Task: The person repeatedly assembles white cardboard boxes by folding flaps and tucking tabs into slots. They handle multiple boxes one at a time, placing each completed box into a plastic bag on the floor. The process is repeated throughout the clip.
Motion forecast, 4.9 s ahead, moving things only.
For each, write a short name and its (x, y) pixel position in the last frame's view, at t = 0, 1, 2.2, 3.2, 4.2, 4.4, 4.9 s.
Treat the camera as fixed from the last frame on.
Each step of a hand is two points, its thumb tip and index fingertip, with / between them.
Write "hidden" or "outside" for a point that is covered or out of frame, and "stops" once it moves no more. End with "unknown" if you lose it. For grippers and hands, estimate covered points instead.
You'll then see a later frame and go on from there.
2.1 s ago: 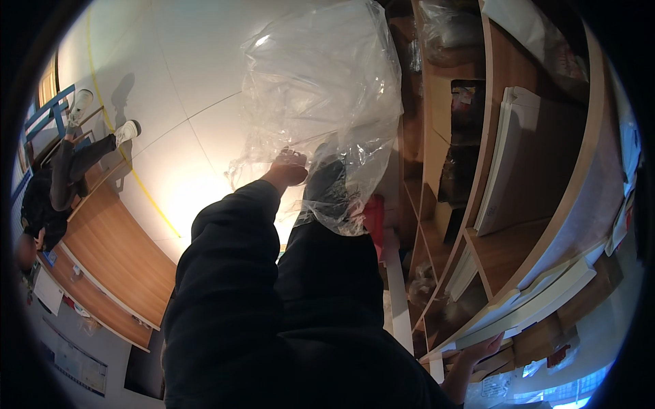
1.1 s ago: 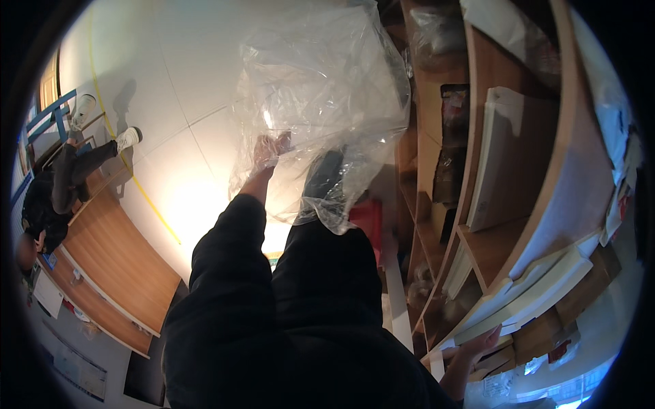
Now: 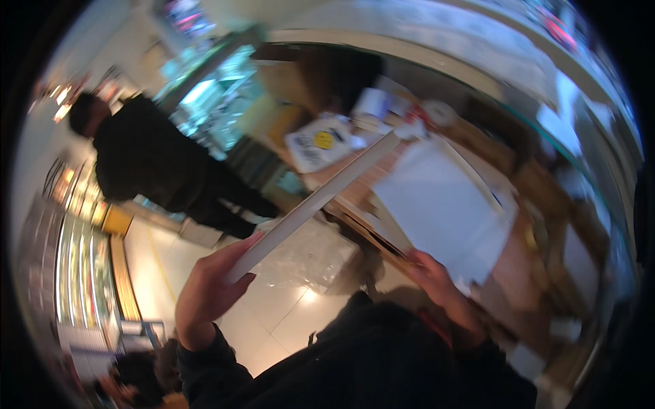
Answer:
white square cake board: (315, 202) (449, 203) hidden hidden hidden hidden hidden
folded white cake box with blue print: (442, 204) (448, 204) (492, 404) outside hidden hidden hidden
flat white die-cut cardboard sheet: hidden hidden (510, 331) (510, 331) (444, 203) (434, 194) (439, 196)
left hand: (250, 279)/(256, 237) (396, 191)/(387, 190) (485, 321)/(500, 312) (491, 301)/(510, 299) (401, 259)/(414, 241) (407, 263)/(422, 242) (421, 235)/(420, 233)
right hand: (410, 273)/(407, 252) (454, 268)/(454, 272) outside outside (448, 291)/(454, 276) (453, 294)/(458, 280) (463, 273)/(474, 270)

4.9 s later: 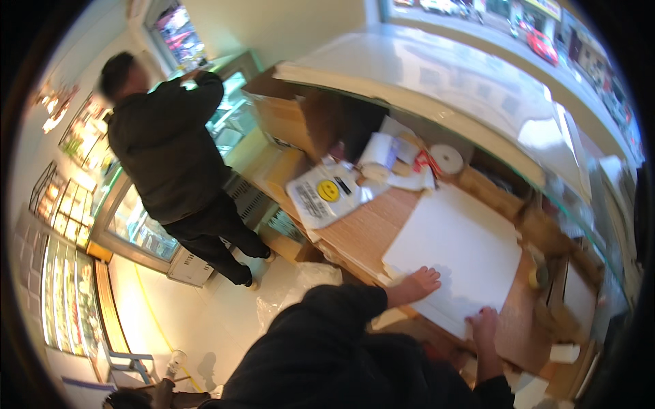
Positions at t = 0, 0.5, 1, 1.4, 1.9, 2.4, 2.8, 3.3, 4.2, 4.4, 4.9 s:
flat white die-cut cardboard sheet: (453, 256) (464, 258) (466, 259) (466, 255) (465, 255) (468, 255) (486, 291) (469, 273) (469, 270) (470, 268) (466, 264)
left hand: (431, 288)/(430, 286) (414, 300)/(419, 296) (415, 295)/(415, 293) (426, 290)/(425, 287) (409, 278)/(400, 279) (430, 301)/(440, 285) (429, 318)/(445, 305) (416, 334)/(431, 321) (406, 314)/(417, 303) (401, 306)/(409, 298) (413, 298)/(418, 293)
right hand: (470, 317)/(479, 314) (438, 314)/(441, 310) (451, 319)/(453, 316) (465, 312)/(474, 310) (463, 309)/(462, 317) (515, 305)/(509, 303) (541, 302)/(529, 300) (454, 332)/(448, 326) (451, 340)/(457, 331) (450, 337)/(453, 331) (459, 314)/(464, 312)

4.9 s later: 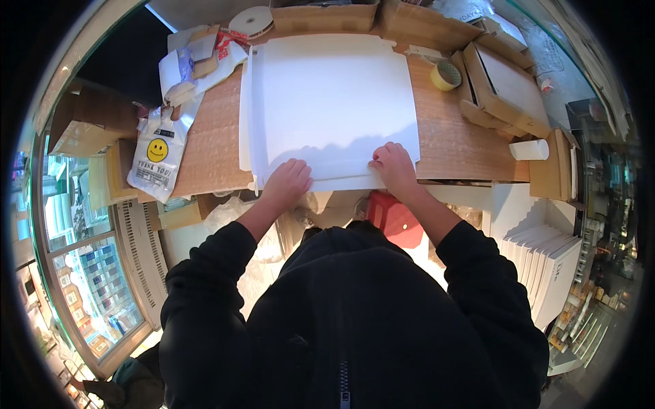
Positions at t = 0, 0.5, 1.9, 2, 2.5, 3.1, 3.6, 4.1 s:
flat white die-cut cardboard sheet: (334, 108) (329, 105) (328, 101) (327, 99) (325, 100) (352, 115) (333, 120) (337, 121)
left hand: (306, 179)/(307, 172) (309, 182)/(310, 176) (306, 156)/(301, 162) (297, 149)/(295, 155) (338, 171)/(332, 148) (312, 191)/(315, 170) (304, 207)/(311, 192) (308, 202)/(311, 191)
right hand: (372, 162)/(376, 157) (346, 174)/(345, 170) (386, 147)/(393, 156) (389, 144)/(395, 153) (431, 109)/(425, 112) (423, 160)/(415, 153) (378, 202)/(378, 186) (387, 196)/(385, 191)

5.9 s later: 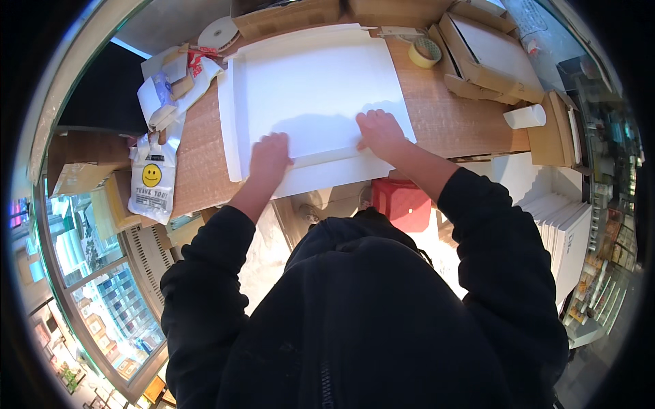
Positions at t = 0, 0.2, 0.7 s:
left hand: (290, 156)/(286, 155) (314, 164)/(311, 164) (276, 164)/(269, 174)
right hand: (361, 140)/(365, 136) (336, 158)/(339, 157) (359, 149)/(364, 154)

